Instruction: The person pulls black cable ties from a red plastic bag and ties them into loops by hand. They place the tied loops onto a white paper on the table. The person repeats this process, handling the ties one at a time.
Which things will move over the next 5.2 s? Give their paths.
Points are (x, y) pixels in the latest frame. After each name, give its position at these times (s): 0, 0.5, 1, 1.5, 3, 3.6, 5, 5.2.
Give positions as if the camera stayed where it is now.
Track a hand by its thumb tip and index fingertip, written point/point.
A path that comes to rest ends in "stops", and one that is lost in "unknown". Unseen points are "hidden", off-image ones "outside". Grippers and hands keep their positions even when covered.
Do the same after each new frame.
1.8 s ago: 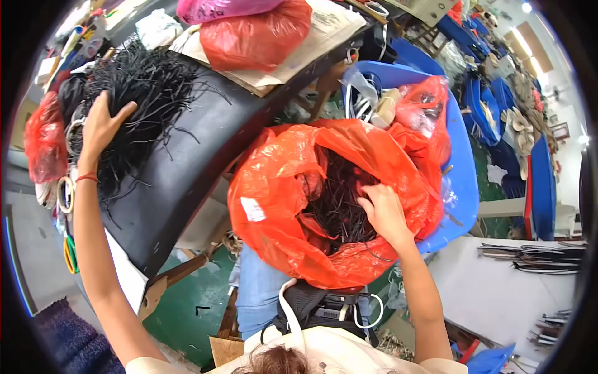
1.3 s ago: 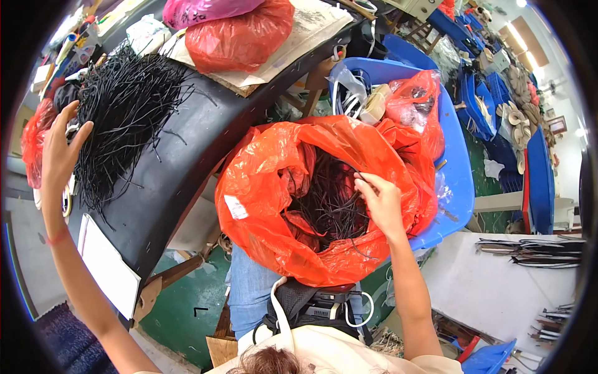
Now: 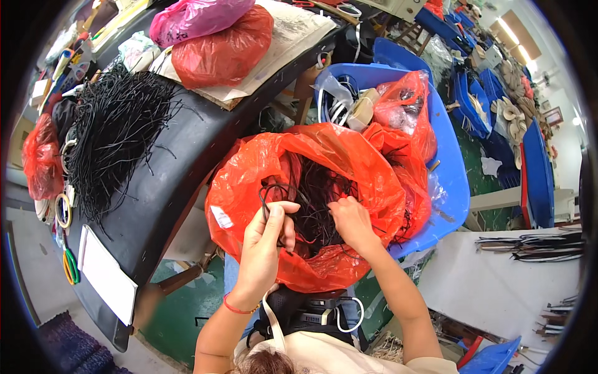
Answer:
bundle of black ties: (277, 204) (317, 217) (261, 200) (280, 213) (282, 213) (204, 194) (246, 208) (252, 212)
left hand: (274, 207)/(295, 208) (325, 202)/(346, 204) (263, 195)/(278, 193) (288, 205)/(314, 209) (295, 207)/(314, 207) (209, 188)/(230, 198) (253, 206)/(275, 214) (261, 209)/(281, 218)
right hand: (333, 212)/(334, 207) (349, 225)/(347, 213) (333, 196)/(335, 191) (343, 189)/(348, 190) (341, 202)/(341, 203) (334, 221)/(334, 221) (332, 192)/(333, 190) (325, 189)/(329, 188)

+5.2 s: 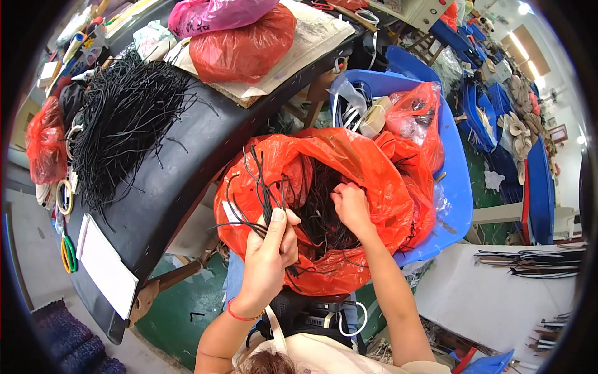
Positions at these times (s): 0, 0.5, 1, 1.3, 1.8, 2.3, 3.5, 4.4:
bundle of black ties: (266, 213) (300, 209) (252, 205) (259, 208) (290, 211) (230, 198) (253, 207) (280, 200)
left hand: (276, 210)/(296, 221) (317, 199)/(331, 199) (258, 199)/(276, 213) (266, 202)/(285, 216) (303, 207)/(315, 217) (225, 188)/(247, 206) (257, 194)/(278, 204) (290, 200)/(309, 207)
right hand: (335, 194)/(339, 193) (371, 194)/(367, 192) (337, 189)/(339, 193) (325, 188)/(330, 188) (350, 205)/(352, 202) (334, 226)/(330, 221) (325, 248)/(322, 244) (365, 200)/(365, 204)

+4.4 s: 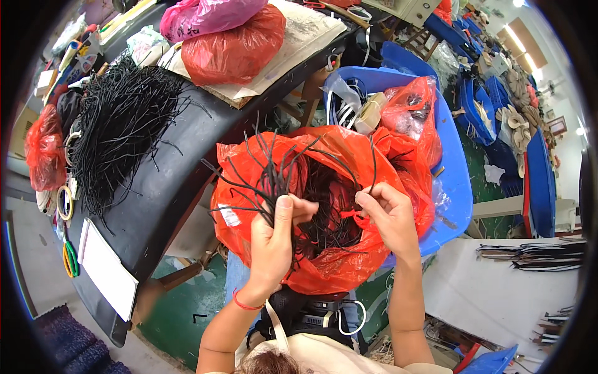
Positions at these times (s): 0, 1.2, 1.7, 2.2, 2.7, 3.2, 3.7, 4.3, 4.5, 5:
bundle of black ties: (274, 198) (250, 204) (277, 210) (252, 211) (237, 208) (265, 215) (234, 209) (270, 214) (293, 217) (241, 213)
left hand: (283, 198)/(303, 205) (252, 200)/(271, 214) (298, 210)/(298, 218) (257, 212)/(274, 234) (244, 206)/(261, 226) (268, 218)/(295, 217) (238, 210)/(257, 222) (282, 214)/(296, 230) (298, 216)/(314, 227) (248, 215)/(268, 224)
right hand: (360, 196)/(360, 201) (342, 195)/(344, 194) (356, 196)/(361, 193) (335, 244)/(334, 237) (336, 215)/(335, 205) (286, 246)/(291, 247) (316, 199)/(322, 195) (374, 203)/(375, 207) (321, 250)/(328, 245) (335, 190)/(338, 189)

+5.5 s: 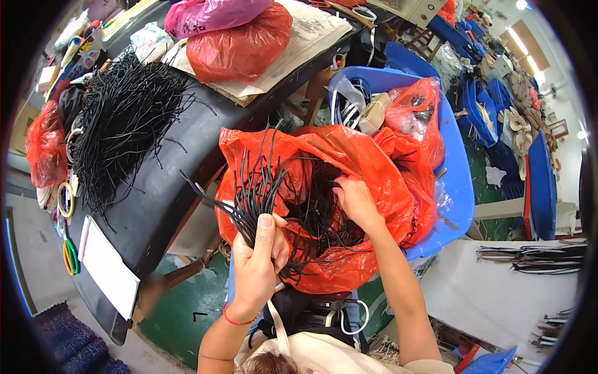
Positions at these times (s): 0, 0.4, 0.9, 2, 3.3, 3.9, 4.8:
bundle of black ties: (254, 213) (299, 202) (252, 206) (293, 208) (278, 208) (311, 206) (262, 204)
left hand: (264, 215)/(283, 226) (313, 209)/(327, 207) (255, 204)/(275, 217) (300, 209)/(321, 217) (296, 209)/(313, 217) (326, 218)/(339, 223) (278, 204)/(281, 226)
right hand: (338, 186)/(341, 184) (353, 204)/(345, 200) (331, 178)/(328, 174) (333, 239)/(337, 232) (368, 204)/(361, 186) (347, 220)/(337, 199) (338, 189)/(339, 191)

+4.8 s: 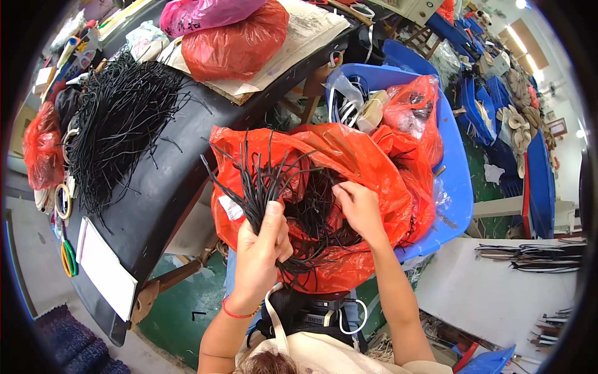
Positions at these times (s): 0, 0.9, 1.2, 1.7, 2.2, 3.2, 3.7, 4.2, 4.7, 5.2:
bundle of black ties: (260, 204) (250, 203) (249, 206) (294, 211) (262, 210) (275, 211) (274, 215) (256, 211) (272, 210) (277, 212)
left hand: (275, 203)/(279, 226) (260, 199)/(280, 215) (262, 200)/(276, 223) (306, 211)/(326, 224) (278, 209)/(296, 221) (292, 212)/(309, 222) (282, 211)/(299, 214) (275, 212)/(288, 218) (286, 210)/(306, 219) (291, 208)/(307, 201)
right hand: (337, 188)/(338, 189) (329, 185)/(335, 188) (337, 187)/(340, 196) (337, 241)/(344, 242) (340, 238)/(338, 240) (358, 204)/(357, 210) (322, 259)/(320, 259) (322, 184)/(328, 187) (345, 211)/(335, 206) (316, 258)/(324, 261)

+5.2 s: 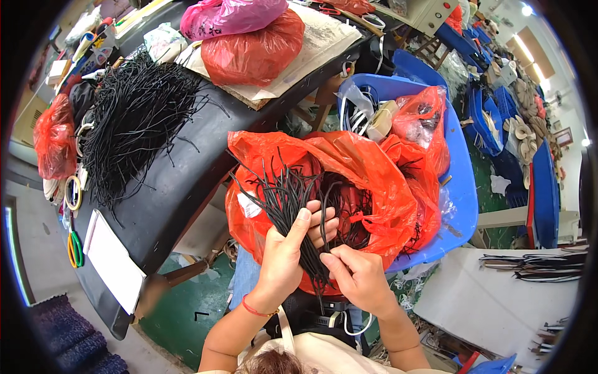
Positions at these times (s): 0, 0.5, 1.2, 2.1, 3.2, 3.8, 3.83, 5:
bundle of black ties: (290, 213) (287, 215) (270, 211) (299, 217) (246, 211) (289, 218) (281, 217) (261, 213)
left hand: (304, 209)/(319, 204) (296, 210)/(313, 209) (282, 212)/(297, 223) (314, 216)/(325, 218) (263, 212)/(271, 231) (300, 224)/(314, 223) (295, 222)/(311, 224) (275, 215)/(291, 221)
right hand: (325, 258)/(333, 261) (319, 270)/(328, 273) (333, 194)/(339, 198) (327, 277)/(330, 272) (336, 193)/(340, 200) (305, 249)/(308, 245) (302, 251)/(304, 248) (301, 240)/(300, 236)

